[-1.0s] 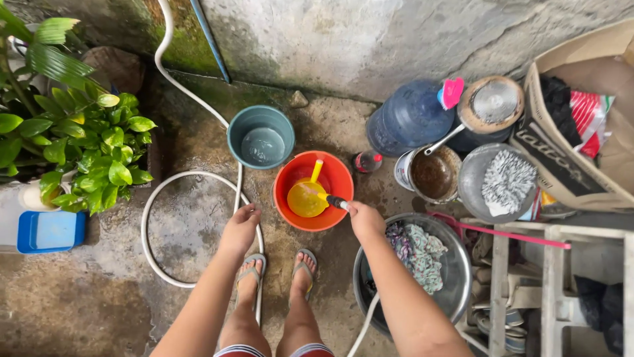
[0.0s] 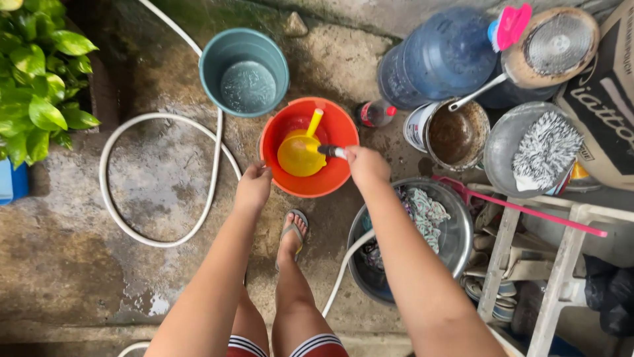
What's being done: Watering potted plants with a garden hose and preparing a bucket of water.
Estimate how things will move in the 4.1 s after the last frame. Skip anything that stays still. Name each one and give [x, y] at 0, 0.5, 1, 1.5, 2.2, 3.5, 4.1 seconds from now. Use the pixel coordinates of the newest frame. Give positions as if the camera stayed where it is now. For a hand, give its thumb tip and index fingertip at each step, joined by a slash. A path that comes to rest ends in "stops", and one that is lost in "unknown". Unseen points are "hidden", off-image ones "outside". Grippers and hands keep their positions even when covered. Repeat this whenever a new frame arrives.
white garden hose with spray nozzle: [332, 152] [322, 131] [335, 129] [353, 148] [350, 162] [342, 160] [337, 157]
left hand: [268, 169]/[265, 164] [274, 178]/[270, 172] [279, 174]/[273, 168] [305, 160]/[311, 145] [289, 172]/[287, 170] [308, 175]/[298, 172] [272, 210]/[275, 208]
right hand: [347, 153]/[347, 152] [336, 132]/[342, 132] [352, 136]/[355, 136] [365, 155]/[366, 153] [359, 171]/[360, 170] [354, 165]/[356, 165] [351, 164]/[354, 162]

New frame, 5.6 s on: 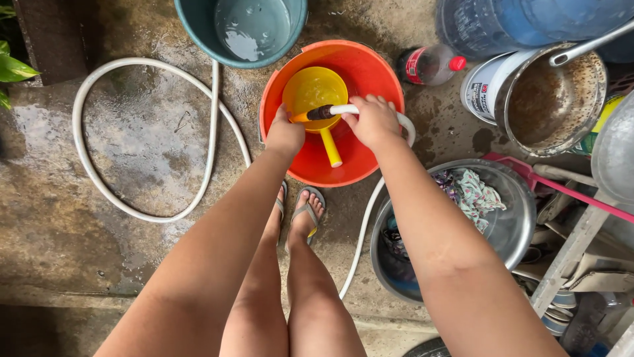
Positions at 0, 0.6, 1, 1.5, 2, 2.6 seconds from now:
white garden hose with spray nozzle: [321, 113] [323, 104] [308, 105] stops
left hand: [296, 126]/[283, 102] [289, 136]/[279, 110] [283, 158]/[271, 127] [260, 193]/[246, 153] [57, 252]/[77, 179] outside
right hand: [345, 116]/[352, 100] [362, 127]/[363, 92] [357, 174]/[369, 151] [383, 179]/[379, 168] [550, 344]/[515, 286] [574, 315]/[485, 226]

